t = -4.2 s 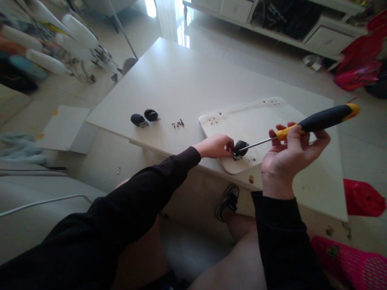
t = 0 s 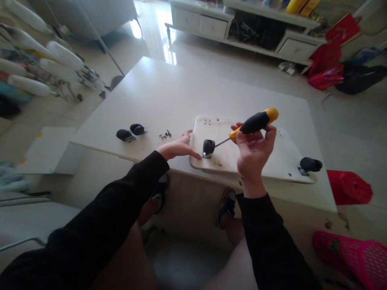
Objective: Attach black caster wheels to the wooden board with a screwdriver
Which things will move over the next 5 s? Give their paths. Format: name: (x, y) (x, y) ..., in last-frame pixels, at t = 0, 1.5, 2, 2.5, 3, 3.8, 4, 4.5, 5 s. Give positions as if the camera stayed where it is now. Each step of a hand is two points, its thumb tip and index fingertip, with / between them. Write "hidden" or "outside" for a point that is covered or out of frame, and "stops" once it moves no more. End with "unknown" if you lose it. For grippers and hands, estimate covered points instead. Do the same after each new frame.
black and yellow screwdriver: (249, 126) (241, 124) (237, 121) (234, 120) (233, 116) stops
black caster wheel: (208, 147) (213, 152) stops
right hand: (236, 132)/(255, 127) (229, 130)/(240, 122) (228, 129)/(237, 120) (225, 129)/(235, 118) (225, 127)/(233, 116) (225, 129)/(233, 116) (221, 129)/(230, 118) (221, 128)/(228, 116) (222, 128)/(232, 119)

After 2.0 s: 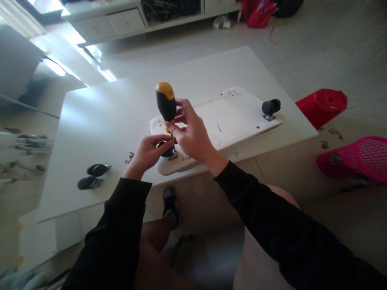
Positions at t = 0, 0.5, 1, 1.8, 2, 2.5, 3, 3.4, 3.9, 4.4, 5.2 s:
black and yellow screwdriver: (167, 109) (165, 108) (160, 106) (161, 105) (160, 106) (157, 105) (159, 105) (166, 105) (163, 105) (175, 109) (190, 99)
left hand: (176, 143)/(176, 141) (176, 141)/(176, 140) (173, 138)/(173, 139) (175, 139)/(174, 139) (174, 138)/(172, 137) (176, 137)/(174, 136) (175, 139)/(173, 138) (176, 140)/(175, 138) (175, 141)/(174, 141) (175, 143)/(174, 143) (173, 152)/(174, 148)
right hand: (165, 122)/(166, 107) (162, 123)/(164, 107) (160, 122)/(159, 106) (161, 123)/(160, 106) (157, 126)/(159, 110) (157, 125)/(157, 109) (159, 124)/(161, 109) (158, 125)/(162, 114) (157, 124)/(160, 112) (155, 123)/(162, 113) (165, 106)/(178, 100)

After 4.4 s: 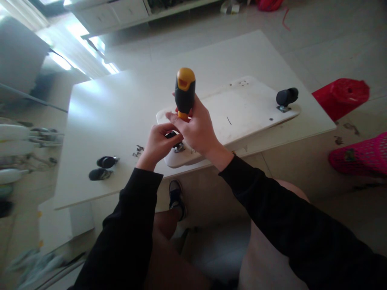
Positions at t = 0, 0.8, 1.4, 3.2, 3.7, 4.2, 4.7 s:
black and yellow screwdriver: (184, 97) (202, 84) (203, 84) (201, 91) stops
black caster wheel: (175, 141) (173, 140) (176, 140) (67, 173) (81, 182) (84, 176) (78, 178)
left hand: (184, 135)/(183, 134) (181, 144)/(181, 140) (182, 142)/(180, 145) (49, 149)/(48, 170) (66, 169)/(64, 180) (67, 167)/(70, 168) (124, 150)/(125, 149)
right hand: (165, 113)/(171, 102) (176, 93)/(190, 87) (172, 96)/(189, 82) (179, 99)/(185, 88) (179, 102)/(187, 92) stops

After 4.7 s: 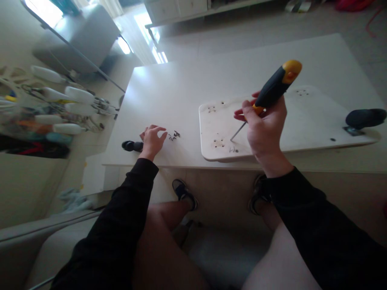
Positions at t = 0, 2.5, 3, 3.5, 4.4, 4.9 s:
black and yellow screwdriver: (268, 95) (266, 96) (266, 97) (266, 99) (268, 182) outside
white wooden board: (286, 123) (286, 123) (286, 123) (286, 123) (286, 123) (266, 134)
black caster wheel: (128, 146) hidden hidden (141, 143) stops
right hand: (242, 100)/(252, 96) (240, 101)/(250, 98) (241, 102)/(250, 98) (244, 99)/(249, 101) (250, 182)/(252, 177) outside/(379, 283)

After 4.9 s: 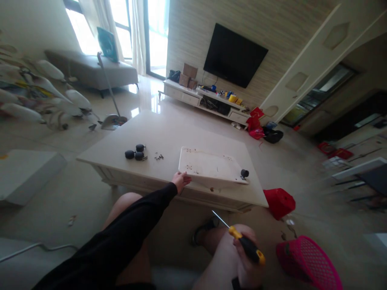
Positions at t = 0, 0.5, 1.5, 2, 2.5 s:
black and yellow screwdriver: (243, 241) (247, 243) (254, 248) (239, 241) (254, 248)
white wooden board: (210, 166) (203, 162) (201, 159) (201, 159) hidden
left hand: (188, 171)/(185, 173) (178, 160)/(176, 161) (212, 176)/(214, 180) (214, 172)/(216, 176) unknown

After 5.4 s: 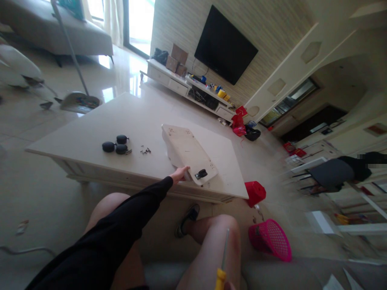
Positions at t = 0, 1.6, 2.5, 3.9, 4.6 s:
black and yellow screwdriver: hidden (254, 237) (229, 167) (218, 160) (217, 158)
white wooden board: (189, 152) hidden (192, 152) (194, 149) (200, 148)

